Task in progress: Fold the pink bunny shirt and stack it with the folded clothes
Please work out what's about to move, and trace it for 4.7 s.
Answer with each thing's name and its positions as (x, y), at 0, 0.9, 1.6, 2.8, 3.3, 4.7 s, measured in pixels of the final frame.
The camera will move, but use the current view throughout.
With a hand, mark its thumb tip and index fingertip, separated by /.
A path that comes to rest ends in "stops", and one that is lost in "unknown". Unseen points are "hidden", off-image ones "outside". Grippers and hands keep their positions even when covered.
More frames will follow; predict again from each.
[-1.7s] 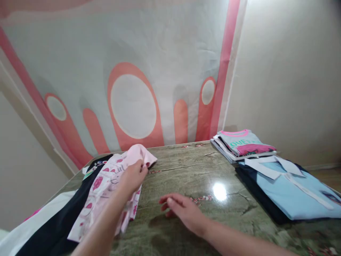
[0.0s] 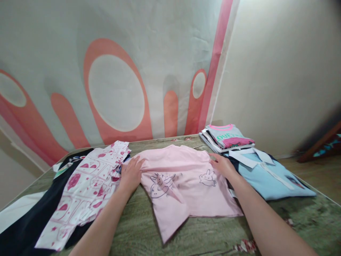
pink bunny T-shirt: (182, 186) (177, 195) (176, 198) (177, 200) (175, 193) (175, 197)
left hand: (141, 170)/(145, 160) (146, 174)/(145, 165) (155, 177)/(152, 166) (156, 187)/(159, 176) (153, 158)/(149, 158) (155, 160)/(155, 161)

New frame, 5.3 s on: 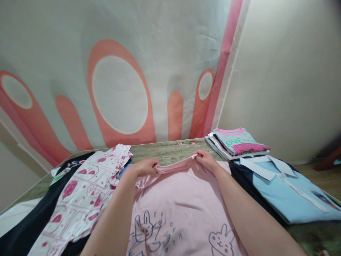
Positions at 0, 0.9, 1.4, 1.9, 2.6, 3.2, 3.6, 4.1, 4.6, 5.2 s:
pink bunny T-shirt: (180, 212) (181, 208) (180, 209) (178, 209) (176, 209) (176, 210) (181, 208) (179, 205) (183, 204) (182, 204)
left hand: (154, 174)/(156, 172) (149, 166)/(144, 165) (141, 161)/(142, 161) (141, 160)/(142, 161) (140, 158)/(145, 156) (155, 168)/(156, 160) (161, 170)/(161, 161) (160, 170)/(160, 161) (186, 165)/(187, 158) unknown
right hand: (198, 158)/(195, 158) (203, 158)/(206, 160) (208, 157)/(207, 157) (159, 159)/(161, 160) (157, 157)/(158, 158) (166, 153)/(163, 152) (191, 156)/(189, 155) (191, 154)/(190, 155) (193, 152)/(191, 153) (194, 155)/(188, 154)

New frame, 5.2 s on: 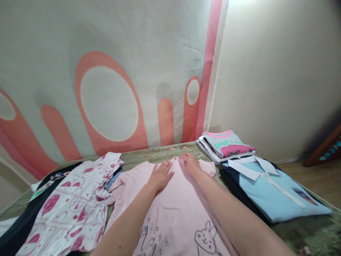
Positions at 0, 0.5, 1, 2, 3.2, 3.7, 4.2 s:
pink bunny T-shirt: (173, 212) (170, 213) (171, 213) (169, 221) (171, 215) stops
right hand: (184, 160)/(179, 160) (181, 164)/(176, 162) (181, 167)/(178, 161) outside/(201, 234) (185, 177)/(186, 167) (188, 175)/(189, 166) (192, 172)/(195, 164)

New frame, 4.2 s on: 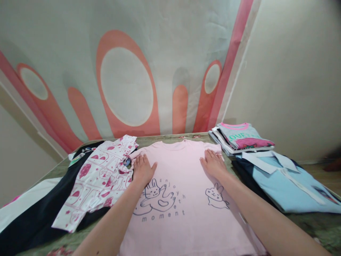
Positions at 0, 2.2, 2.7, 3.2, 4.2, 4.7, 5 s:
pink bunny T-shirt: (180, 193) (182, 193) (184, 186) (179, 185) (180, 191) (174, 190) (172, 190)
left hand: (155, 163)/(145, 155) (162, 170)/(162, 161) (161, 170)/(157, 170) (159, 168)/(157, 159) (157, 179)/(157, 167) (144, 166)/(145, 164) (161, 154)/(161, 149)

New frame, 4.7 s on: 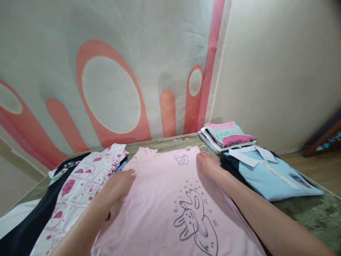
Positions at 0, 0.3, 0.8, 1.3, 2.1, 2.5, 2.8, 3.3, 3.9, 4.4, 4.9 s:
pink bunny T-shirt: (168, 196) (166, 195) (166, 194) (171, 194) (167, 197) (167, 197) (166, 195) (167, 193) stops
left hand: (135, 174)/(137, 172) (152, 160)/(153, 155) (154, 164)/(154, 156) (156, 163)/(154, 156) (130, 183)/(132, 183) (129, 181)/(131, 182) (135, 183)/(138, 178) (139, 186)/(142, 177) (145, 170)/(147, 166) (147, 164)/(145, 156) (147, 163)/(145, 156)
right hand: (201, 162)/(196, 156) (171, 169)/(172, 160) (174, 169)/(174, 158) (195, 174)/(196, 162) (210, 166)/(208, 161) (210, 164)/(207, 164) (204, 169)/(198, 165) (194, 148)/(189, 142) (191, 150)/(186, 150) (195, 149)/(189, 150) (188, 148)/(185, 147)

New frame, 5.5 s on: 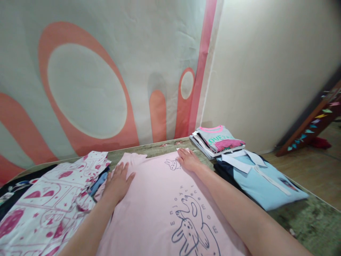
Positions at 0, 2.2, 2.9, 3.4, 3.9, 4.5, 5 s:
pink bunny T-shirt: (159, 205) (162, 228) (159, 219) (157, 212) (165, 220) (165, 215) (162, 214)
right hand: (179, 158)/(178, 151) outside unknown

